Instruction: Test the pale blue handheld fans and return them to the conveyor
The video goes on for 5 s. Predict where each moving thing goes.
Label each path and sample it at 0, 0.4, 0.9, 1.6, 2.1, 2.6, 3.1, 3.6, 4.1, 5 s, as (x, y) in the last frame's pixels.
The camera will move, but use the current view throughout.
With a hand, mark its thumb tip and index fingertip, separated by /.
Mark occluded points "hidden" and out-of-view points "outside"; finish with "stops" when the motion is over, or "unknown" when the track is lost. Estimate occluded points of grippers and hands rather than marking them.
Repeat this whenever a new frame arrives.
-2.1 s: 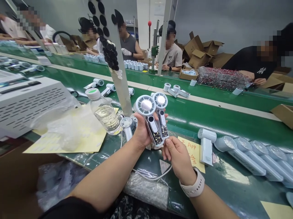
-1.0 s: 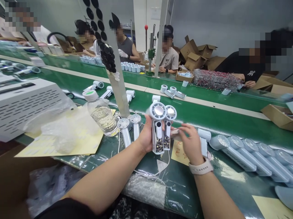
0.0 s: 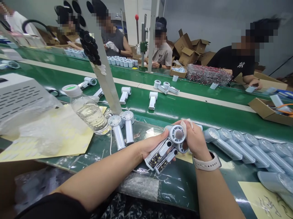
pale blue handheld fan: (165, 148) (147, 126) (150, 111) (156, 117) (155, 117) (155, 117) (156, 117) (159, 121) (158, 123) (163, 124)
pale blue handheld fan: (170, 158) (164, 123) (182, 119) (177, 121) (176, 123) (177, 123) (177, 123) (176, 126) (179, 129) (181, 127)
small whitish wiping cloth: (188, 125) (172, 134) (148, 149) stops
left hand: (165, 127)/(168, 150) (143, 119)/(156, 129) (156, 118)/(156, 112) (163, 129)/(160, 119) (161, 123)/(158, 116) (162, 123)/(157, 117) (163, 123)/(157, 118) (158, 118)/(156, 118) (166, 127)/(161, 120) (163, 121)/(157, 122)
right hand: (186, 117)/(178, 124) (167, 122)/(162, 122) (173, 128)/(176, 121) (171, 130)/(171, 125) (173, 127)/(172, 124) (174, 127)/(173, 125) (175, 125)/(175, 126) (183, 119)/(173, 121) (183, 123)/(175, 127) (183, 121)/(181, 119)

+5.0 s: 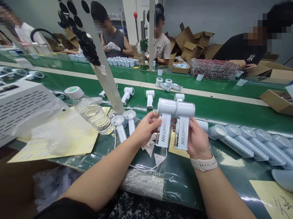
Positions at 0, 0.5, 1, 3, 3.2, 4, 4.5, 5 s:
pale blue handheld fan: (164, 122) (162, 132) (136, 126) hidden hidden hidden hidden hidden
pale blue handheld fan: (184, 124) (189, 130) (245, 141) hidden hidden hidden hidden hidden
pale blue handheld fan: (150, 99) (150, 99) (150, 99) hidden (154, 100) (144, 113) (139, 114) (140, 114)
pale blue handheld fan: (179, 97) (179, 97) (179, 97) hidden (164, 97) (155, 120) (153, 112) (154, 112)
white charging cable: (150, 170) (150, 170) (150, 170) (150, 170) (150, 170) (148, 173) (144, 177) (145, 178)
left hand: (165, 119)/(159, 119) (170, 138)/(171, 120) (148, 132)/(160, 118) (168, 140)/(173, 130) (169, 133)/(167, 118) (143, 110)/(152, 112) (124, 106)/(146, 116) (125, 109)/(149, 119)
right hand: (186, 117)/(184, 115) (172, 135)/(181, 116) (228, 138)/(225, 133) unknown

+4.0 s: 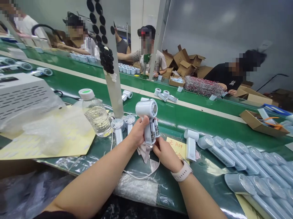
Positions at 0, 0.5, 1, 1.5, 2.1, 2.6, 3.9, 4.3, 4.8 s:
pale blue handheld fan: (147, 119) (144, 119) (145, 119) (140, 119) (144, 121) (144, 118) (162, 134) (159, 129) (154, 127)
pale blue handheld fan: (155, 127) (154, 118) (155, 118) (152, 117) (154, 116) (152, 116) (174, 127) (167, 121) (164, 125)
white charging cable: (144, 177) (143, 178) (145, 179) (143, 176) (145, 178) (149, 172) (146, 171) stops
left hand: (148, 115)/(154, 118) (133, 110)/(149, 122) (133, 113)/(151, 124) (127, 109)/(146, 121) (129, 117)/(151, 125) (132, 113)/(149, 122) (157, 126)/(168, 147) (152, 123)/(164, 132) (145, 117)/(157, 132)
right hand: (153, 146)/(152, 146) (149, 145)/(152, 155) (152, 143)/(151, 153) (152, 143)/(151, 153) (158, 139)/(158, 150) (162, 138)/(162, 142) (165, 138)/(167, 141) (161, 143)/(160, 132) (174, 134)/(173, 142)

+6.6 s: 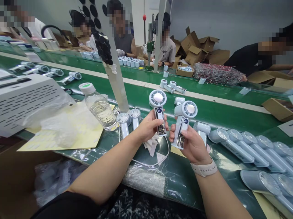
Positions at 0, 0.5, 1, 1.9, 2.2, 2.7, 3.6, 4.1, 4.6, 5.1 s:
pale blue handheld fan: (159, 111) (159, 110) (166, 113) (167, 118) (168, 119) (169, 118) (172, 115) (128, 134) (169, 125) (175, 128)
pale blue handheld fan: (184, 123) (186, 123) (187, 123) (189, 122) (186, 125) (193, 126) (192, 120) (220, 175) (203, 112) (202, 122)
left hand: (166, 122)/(164, 112) (163, 117)/(161, 111) (169, 120)/(166, 115) (163, 115)/(162, 116) (172, 125)/(169, 118) (165, 120)/(168, 114) (172, 128)/(167, 117) (135, 137)/(158, 135) (165, 141)/(164, 104) (164, 135)/(163, 108)
right hand: (181, 130)/(177, 124) (177, 128)/(175, 127) (176, 127)/(174, 126) (191, 119)/(179, 120) (190, 122)/(181, 122) (193, 123)/(185, 121) (189, 128)/(191, 115) (252, 165)/(228, 145) (176, 132)/(193, 111) (161, 143)/(182, 109)

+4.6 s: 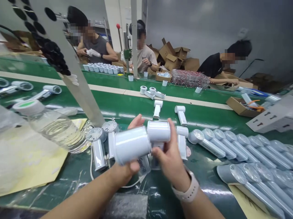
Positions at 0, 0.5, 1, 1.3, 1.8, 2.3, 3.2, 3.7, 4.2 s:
pale blue handheld fan: (134, 149) (145, 155) (158, 158) (148, 178) (177, 149) (178, 141) (172, 153) stops
pale blue handheld fan: (158, 137) (161, 142) (171, 151) (159, 164) (188, 143) (187, 136) (192, 141) (194, 144) (194, 144)
pale blue handheld fan: (182, 140) (182, 140) (182, 140) (149, 139) (148, 139) (148, 138) (144, 149) (142, 146) (142, 146)
pale blue handheld fan: (181, 114) (181, 114) (181, 114) (181, 114) (181, 114) (181, 114) (147, 113) (109, 131) (100, 137)
pale blue handheld fan: (157, 108) (157, 108) (157, 108) (157, 108) (157, 108) (157, 108) (155, 104) (130, 130) (119, 128)
white charging cable: (130, 185) (130, 185) (130, 185) (130, 185) (130, 185) (130, 185) (130, 185) (130, 185) (126, 192)
left hand: (134, 166)/(137, 118) (136, 155)/(140, 120) (151, 138)/(159, 139) (148, 131)/(156, 135) (154, 154)/(154, 148) (152, 157)/(156, 146) (144, 129)/(147, 128) (138, 122)/(140, 129) (120, 117)/(130, 119)
right hand: (151, 147)/(170, 119) (138, 162)/(159, 118) (167, 164)/(167, 132) (159, 182)/(154, 139) (181, 151)/(183, 136) (182, 140)/(186, 129) (157, 114)/(158, 115) (138, 140)/(138, 132) (140, 154)/(137, 154)

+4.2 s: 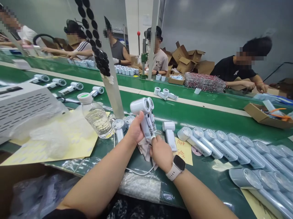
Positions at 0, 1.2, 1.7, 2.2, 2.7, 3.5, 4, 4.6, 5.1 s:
pale blue handheld fan: hidden hidden hidden hidden hidden (166, 133) (169, 136) (167, 154) (157, 134)
pale blue handheld fan: (151, 114) (135, 113) (138, 113) (133, 115) (131, 111) (179, 135) (184, 137) (181, 157) hidden
white charging cable: (142, 174) (138, 180) (138, 175) (144, 173) (144, 171) (146, 167) stops
small whitish wiping cloth: (145, 150) (153, 160) (153, 159) (155, 155) (153, 152) (180, 127) (187, 124) (178, 143) (185, 126)
left hand: (143, 110)/(148, 114) (129, 113)/(146, 122) (122, 111)/(142, 120) (125, 114)/(146, 118) (116, 108)/(136, 116) (154, 125)/(165, 145) (156, 124)/(166, 146) (169, 138)/(178, 156) (144, 122)/(157, 145)
right hand: (153, 146)/(151, 145) (148, 139)/(146, 148) (151, 137)/(151, 147) (157, 134)/(155, 144) (159, 137)/(156, 144) (177, 127)/(174, 117) (187, 118)/(176, 121) (172, 145)/(167, 136) (188, 118)/(178, 123)

